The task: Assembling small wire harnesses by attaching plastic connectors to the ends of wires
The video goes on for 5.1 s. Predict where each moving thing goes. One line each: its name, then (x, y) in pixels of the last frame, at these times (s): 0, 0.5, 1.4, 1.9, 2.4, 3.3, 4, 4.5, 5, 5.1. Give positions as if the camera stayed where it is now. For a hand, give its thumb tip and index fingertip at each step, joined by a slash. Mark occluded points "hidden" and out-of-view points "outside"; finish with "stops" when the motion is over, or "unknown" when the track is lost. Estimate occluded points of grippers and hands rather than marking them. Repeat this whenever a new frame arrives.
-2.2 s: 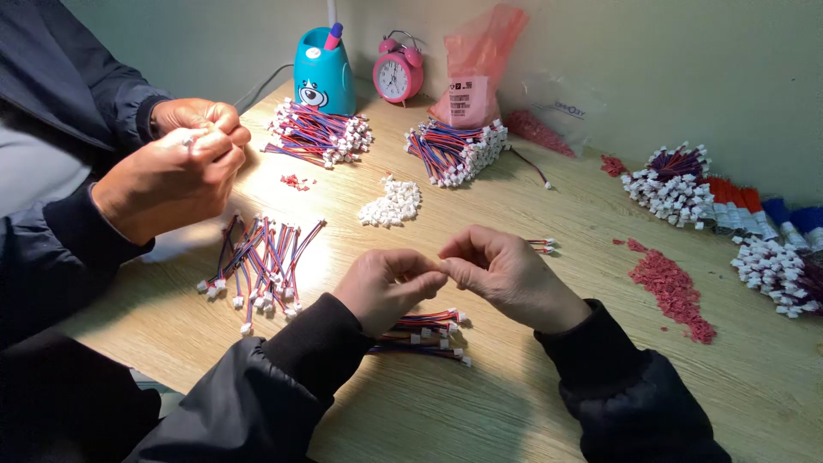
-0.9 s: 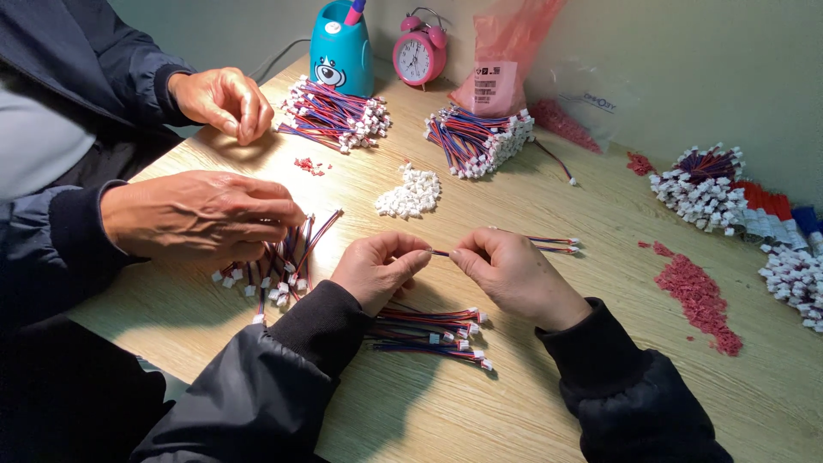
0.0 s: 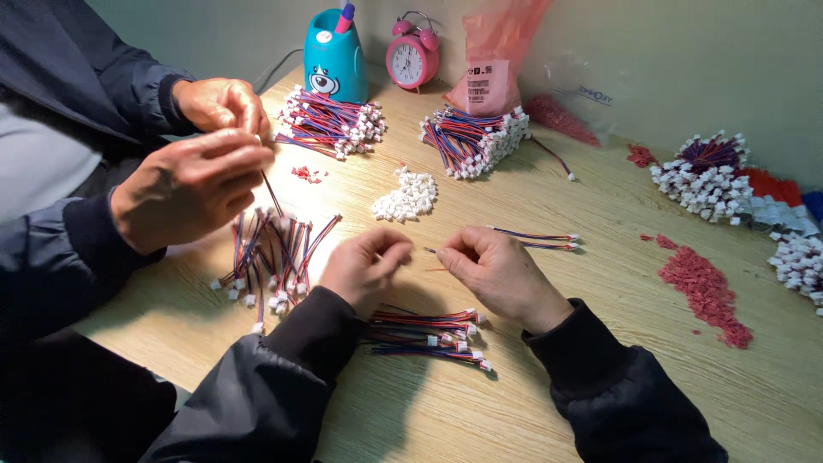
red, blue and black wire harness: (463, 260) (469, 262) (464, 269) (463, 268) (463, 265) (462, 274) (465, 277) (460, 279) (457, 258) (458, 257)
left hand: (407, 245)/(410, 246) (393, 231)/(402, 229) (384, 250)/(386, 239) (398, 251)/(394, 248) (412, 255)/(414, 240) (420, 268)/(419, 246) (423, 274)/(420, 244) (424, 279)/(419, 245) (413, 256)/(408, 231) (412, 255)/(408, 231)
right hand: (441, 254)/(442, 259) (450, 257)/(451, 264) (445, 263)/(445, 268) (445, 265)/(445, 269) (448, 263)/(446, 269) (440, 271)/(444, 277) (442, 272)/(453, 279) (432, 275)/(446, 284) (428, 266)/(427, 264) (431, 263)/(431, 262)

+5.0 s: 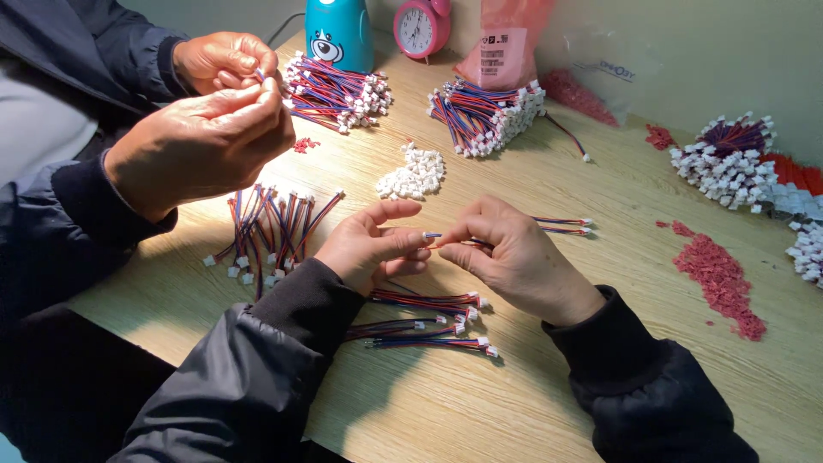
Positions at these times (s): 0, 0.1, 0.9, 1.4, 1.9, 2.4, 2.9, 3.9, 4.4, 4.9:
red, blue and black wire harness: (468, 240) (469, 240) (467, 242) (470, 243) (469, 241) (562, 237) stops
red, blue and black wire harness: hidden hidden hidden hidden hidden hidden (445, 298) (476, 235) (455, 247) (473, 244)
small white plastic connector: (427, 237) (427, 238) (428, 240) (429, 240) (431, 239) (494, 225) (494, 225) hidden hidden hidden
left hand: (420, 237)/(415, 211) (420, 237)/(416, 211) (420, 240)/(419, 216) (422, 241)/(419, 217) (424, 239)/(419, 212) (422, 310)/(420, 292) (420, 307)/(416, 302) (458, 241)/(462, 238) (433, 247)/(435, 246) (426, 237)/(427, 230)
right hand: (438, 249)/(437, 247) (441, 246)/(441, 245) (451, 246)/(454, 251) (451, 248)/(455, 251) (447, 244)/(444, 245) (474, 281)/(472, 272) (475, 303)/(479, 298) (509, 216)/(501, 234) (467, 247)/(462, 237) (466, 240)/(465, 250)

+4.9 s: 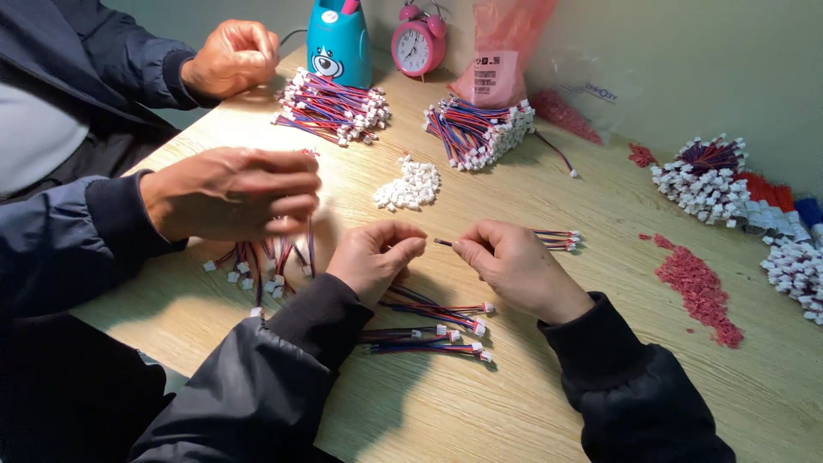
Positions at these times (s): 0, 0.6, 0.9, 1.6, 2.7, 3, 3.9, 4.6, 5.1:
red, blue and black wire harness: (468, 251) (448, 241) (453, 257) (472, 251) (469, 254) stops
left hand: (423, 244)/(423, 238) (426, 238)/(424, 244) (423, 248)/(423, 246) (384, 217)/(389, 210) (419, 220)/(417, 221) (424, 235)/(429, 237) (432, 247)/(432, 238) (424, 242)/(428, 236) (420, 240)/(424, 228)
right hand: (461, 247)/(460, 256) (449, 238)/(447, 243) (441, 251)/(433, 252) (458, 245)/(455, 248) (454, 251)/(454, 251) (453, 252)/(453, 253) (455, 246)/(455, 249) (448, 253)/(449, 256) (449, 254)/(448, 255)

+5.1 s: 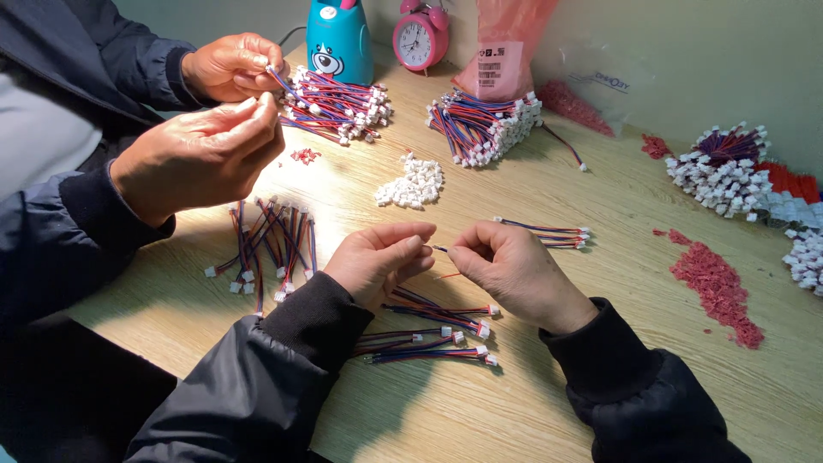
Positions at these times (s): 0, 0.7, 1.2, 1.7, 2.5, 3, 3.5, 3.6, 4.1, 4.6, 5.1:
small white plastic connector: (427, 246) (433, 251) (435, 253) (435, 255) (437, 262) (438, 260) (436, 253) (435, 252) stops
left hand: (423, 241)/(428, 228) (431, 254)/(430, 222) (431, 257)/(429, 228) (432, 259)/(431, 229) (435, 265)/(433, 234) (437, 263)/(434, 234) (437, 262)/(434, 234) (437, 261)/(435, 234) (427, 244)/(425, 220) stops
right hand: (452, 256)/(452, 257) (452, 259)/(454, 263) (456, 257)/(458, 262) (458, 260)/(464, 266) (453, 265)/(465, 272) (453, 263)/(463, 270) (445, 259)/(455, 267) (446, 259)/(456, 267) (443, 256)/(448, 261) (452, 253)/(457, 257) (455, 252)/(461, 258)

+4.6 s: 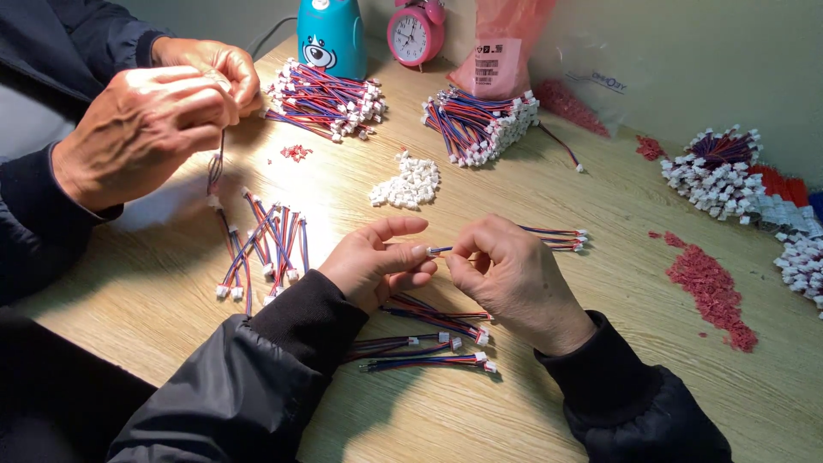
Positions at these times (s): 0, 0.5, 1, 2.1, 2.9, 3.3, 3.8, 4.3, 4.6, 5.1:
red, blue and black wire harness: (468, 255) (468, 254) (473, 256) (511, 239) (570, 253) stops
red, blue and black wire harness: hidden hidden hidden hidden (490, 287) (477, 255) (479, 259) (453, 264) (452, 255) (451, 246)
small white plastic connector: (431, 252) (429, 252) (428, 252) (471, 234) (493, 249) (493, 249) (493, 249) hidden hidden hidden
left hand: (423, 252)/(422, 227) (423, 252)/(422, 227) (420, 251)/(421, 227) (427, 244)/(425, 219) (440, 311)/(436, 286) (453, 268)/(429, 191) (440, 258)/(440, 259) (435, 263)/(435, 267) (437, 244)/(439, 244) (438, 242)/(439, 239)
right hand: (452, 259)/(456, 264) (454, 258)/(460, 266) (452, 259)/(460, 268) (492, 243)/(497, 238) (530, 282)/(523, 272) (529, 265)/(520, 243) (523, 268)/(513, 246) (461, 263)/(458, 268) (470, 255)/(463, 264) (471, 252)/(467, 261)

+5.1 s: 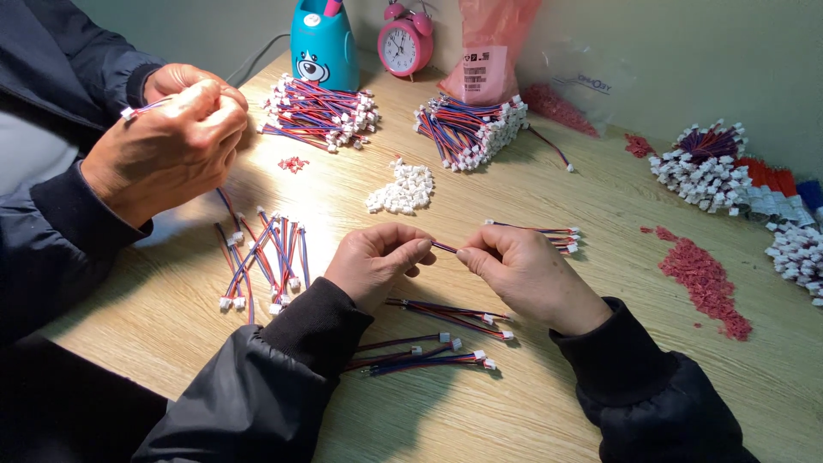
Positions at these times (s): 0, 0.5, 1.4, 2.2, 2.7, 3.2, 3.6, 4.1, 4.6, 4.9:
red, blue and black wire harness: (445, 247) (443, 239) (443, 240) (442, 243) (453, 244) (462, 259) (468, 261) stops
left hand: (433, 244)/(433, 241) (433, 240)/(433, 238) (428, 237)/(427, 238) (430, 244)/(431, 243) (430, 241)/(431, 244) (433, 252)/(432, 252) (386, 226)/(396, 207) (376, 231)/(389, 213) (374, 222)/(373, 217) (383, 227)/(380, 228)
right hand: (465, 252)/(461, 261) (464, 243)/(462, 250) (461, 242)/(459, 251) (454, 248)/(454, 254) (451, 243)/(450, 231) (452, 256)/(453, 263) stops

